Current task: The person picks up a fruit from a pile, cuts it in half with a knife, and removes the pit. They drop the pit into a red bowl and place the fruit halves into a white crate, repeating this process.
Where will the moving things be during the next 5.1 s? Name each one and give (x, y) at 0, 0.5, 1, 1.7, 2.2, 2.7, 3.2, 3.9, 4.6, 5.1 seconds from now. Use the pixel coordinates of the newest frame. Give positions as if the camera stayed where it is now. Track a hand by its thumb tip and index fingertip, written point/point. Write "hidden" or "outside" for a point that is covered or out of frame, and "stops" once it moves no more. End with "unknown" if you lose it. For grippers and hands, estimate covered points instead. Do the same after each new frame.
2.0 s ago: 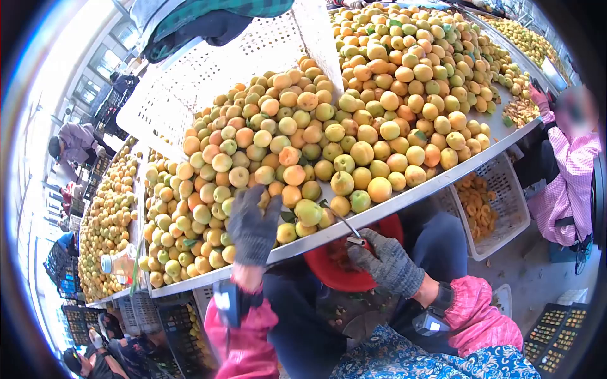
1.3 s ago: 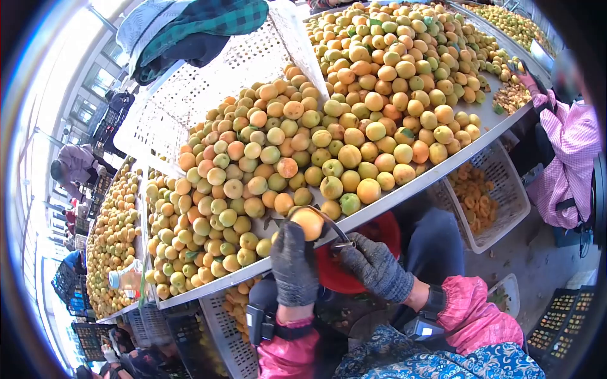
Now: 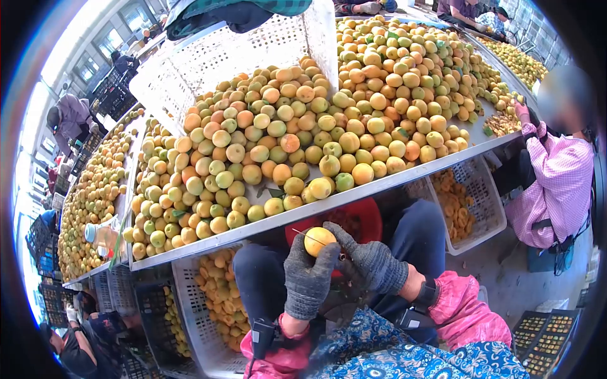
curved knife with red handle: (339, 250) (347, 260) (332, 277) (353, 214) (333, 201) (355, 175) (328, 213) (336, 218) (351, 189) (342, 219)
orange-yellow apricot: (320, 242) (333, 256) (313, 273) (335, 288) (347, 283) (316, 249) (308, 236) hidden hidden hidden
orange apricot: (282, 174) (282, 174) (282, 174) (282, 174) (282, 174) (282, 174) (282, 174) (282, 174) (275, 163) (319, 206)
left hand: (335, 247)/(325, 237) (340, 266)/(334, 254) (327, 275)/(314, 255) (310, 266)/(342, 265) (329, 257)/(348, 253) (293, 230)/(322, 231) (307, 225)/(309, 218) (211, 244)/(199, 235) (280, 163)/(282, 166) (306, 210)/(326, 197)
right hand: (337, 264)/(333, 220) (346, 268)/(333, 238) (330, 284)/(319, 258) (350, 213)/(326, 218) (337, 195)/(323, 216) (343, 181)/(335, 196) (314, 233)/(315, 218) (332, 234)/(334, 221) (346, 214)/(342, 198) (338, 229)/(330, 224)

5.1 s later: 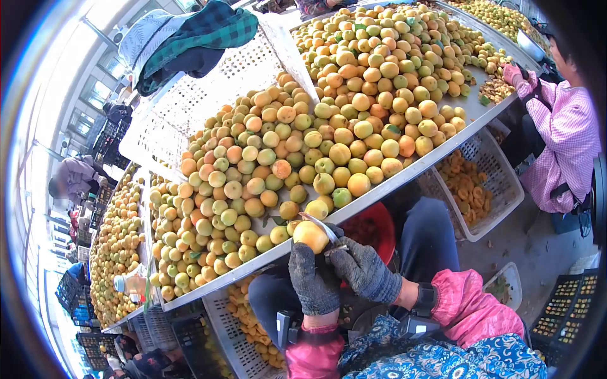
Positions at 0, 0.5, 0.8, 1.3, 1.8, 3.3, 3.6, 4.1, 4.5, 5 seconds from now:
curved knife with red handle: (335, 244) (348, 256) (341, 265) (335, 251) (344, 255) (312, 273) (316, 295) (348, 262) (342, 249) (309, 265)
orange apricot: (310, 236) (321, 256) (320, 268) (311, 247) (324, 253) (305, 297) (323, 315) (343, 303) (326, 281) (296, 293)
left hand: (293, 247)/(316, 225) (330, 266)/(320, 244) (328, 282)/(322, 254) (326, 246)/(317, 240) (338, 255)/(331, 247) (279, 287)/(303, 274) (296, 286)/(323, 279) (325, 287)/(338, 283) (346, 285)/(322, 267) (323, 301)/(296, 278)
right hand: (331, 256)/(325, 251) (357, 275)/(343, 263) (342, 276)/(349, 264) (333, 264)/(324, 224) (344, 264)/(325, 228) (308, 295)/(297, 274) (319, 309)/(307, 293) (333, 275)/(331, 272) (331, 265)/(334, 259) (299, 290)/(297, 290)

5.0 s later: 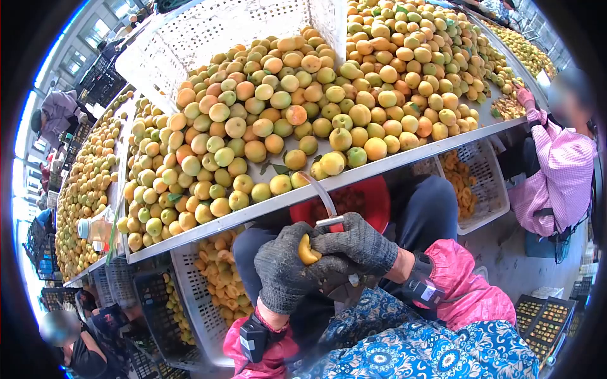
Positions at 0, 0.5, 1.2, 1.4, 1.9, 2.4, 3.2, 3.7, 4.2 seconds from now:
curved knife with red handle: (332, 218) (341, 215) (362, 185) (365, 178) (358, 204) (369, 228) (374, 216) hidden hidden
orange apricot: (308, 250) (205, 271) hidden hidden hidden hidden hidden hidden hidden
yellow apricot: (274, 144) (274, 144) (275, 147) (276, 149) (324, 200) (347, 220) (349, 210) (342, 224) (339, 219)
left hand: (339, 262)/(312, 232) (231, 272)/(198, 252) (272, 149)/(276, 135) (283, 155)/(275, 139) (316, 200)/(325, 187) (354, 229)/(348, 205) (356, 221)/(343, 196) (359, 228)/(346, 212) (362, 217)/(349, 207)
right hand: (318, 246)/(311, 247) (333, 231)/(331, 219) (360, 198)/(360, 187) (367, 187)/(361, 179) (355, 216)/(351, 205) (368, 236)/(357, 225) (367, 232)/(364, 194) (364, 252)/(358, 198) (360, 235)/(352, 205)

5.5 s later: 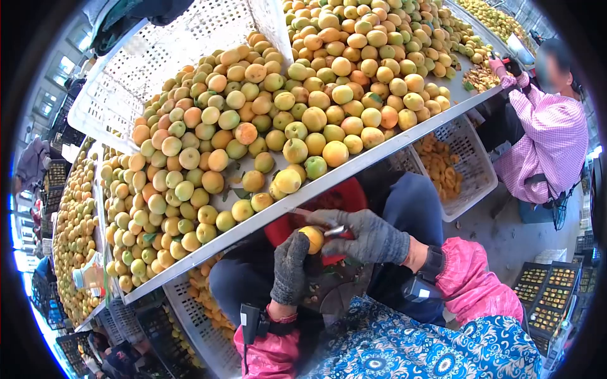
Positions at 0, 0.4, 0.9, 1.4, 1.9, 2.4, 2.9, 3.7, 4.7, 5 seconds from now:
curved knife with red handle: (333, 229) (322, 270) (296, 269) (321, 233) (323, 241) (214, 286) (280, 257) (319, 236) (325, 234) (343, 230)
yellow apricot: (310, 240) (311, 261) (292, 261) (297, 257) (288, 295) (273, 321) (300, 321) (305, 246) (304, 260) (284, 269)
left hand: (300, 236)/(315, 232) (294, 244)/(308, 245) (293, 255)/(294, 246) (277, 257)/(291, 239) (254, 280)/(294, 277) (245, 306)/(274, 306) (275, 306)/(290, 293) (289, 243)/(294, 227) (276, 248)/(305, 235) (254, 253)/(299, 236)
right hand: (325, 254)/(311, 215) (316, 284)/(302, 252) (281, 283)/(277, 265) (312, 231)/(302, 254) (311, 239)/(287, 260) (192, 305)/(195, 298) (258, 261)/(257, 283) (306, 257)/(300, 242) (313, 254)/(307, 243) (320, 255)/(314, 249)

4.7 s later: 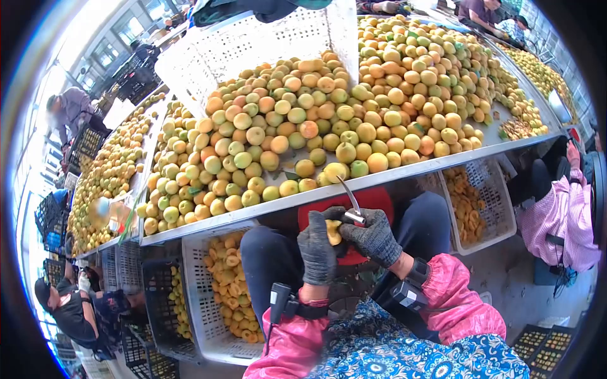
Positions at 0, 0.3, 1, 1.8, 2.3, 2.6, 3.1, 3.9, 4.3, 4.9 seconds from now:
curved knife with red handle: (356, 215) (372, 209) (354, 217) (346, 204) (326, 214) (335, 227) (333, 242) hidden hidden (351, 264)
yellow apricot: (333, 232) (315, 233) hidden hidden hidden hidden hidden hidden hidden hidden
greenish-yellow apricot: hidden hidden hidden (211, 159) (302, 203) (308, 219) (312, 243) (315, 229) (310, 231) (332, 264)
left hand: (315, 213)/(340, 212) (296, 212)/(335, 210) (207, 195)/(199, 191) (212, 157)/(212, 162) (289, 203)/(301, 192) (314, 228)/(307, 207) (322, 256)/(312, 229) (328, 242)/(299, 216) (325, 241)/(302, 220) (325, 258)/(338, 247)
right hand: (342, 229)/(339, 220) (350, 224)/(345, 220) (347, 226)/(355, 221) (343, 213)/(343, 210) (325, 221)/(321, 213) (335, 240)/(327, 230) (340, 254)/(342, 242) (329, 274)/(323, 220) (325, 266)/(319, 219) (337, 284)/(327, 248)

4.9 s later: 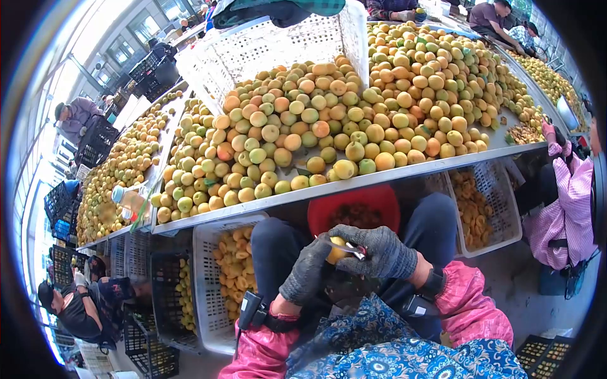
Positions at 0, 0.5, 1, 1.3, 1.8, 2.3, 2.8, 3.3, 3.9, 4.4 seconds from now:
curved knife with red handle: (354, 250) (333, 248) (330, 243) (337, 241) (356, 230) (350, 251) (348, 254) (394, 183) (349, 181) (243, 191)
greenish-yellow apricot: (336, 249) (329, 245) (327, 243) (330, 239) (338, 230) (332, 237) (334, 237) (346, 256) (338, 265) (266, 270)
left hand: (330, 243)/(343, 235) (314, 229)/(336, 237) (320, 236)/(333, 238) (325, 240)/(332, 239) (334, 235)/(333, 220) (313, 235)/(332, 227) (319, 237)/(335, 230) (332, 247)/(354, 242) (319, 248)/(344, 249) (249, 254)/(268, 254)
right hand: (340, 269)/(332, 234) (322, 260)/(326, 235) (317, 249)/(321, 236) (324, 247)/(326, 236) (339, 235)/(345, 219) (337, 257)/(341, 255) (334, 260)/(338, 264) (395, 182)/(369, 189) (346, 175)/(335, 197) (235, 190)/(237, 215)

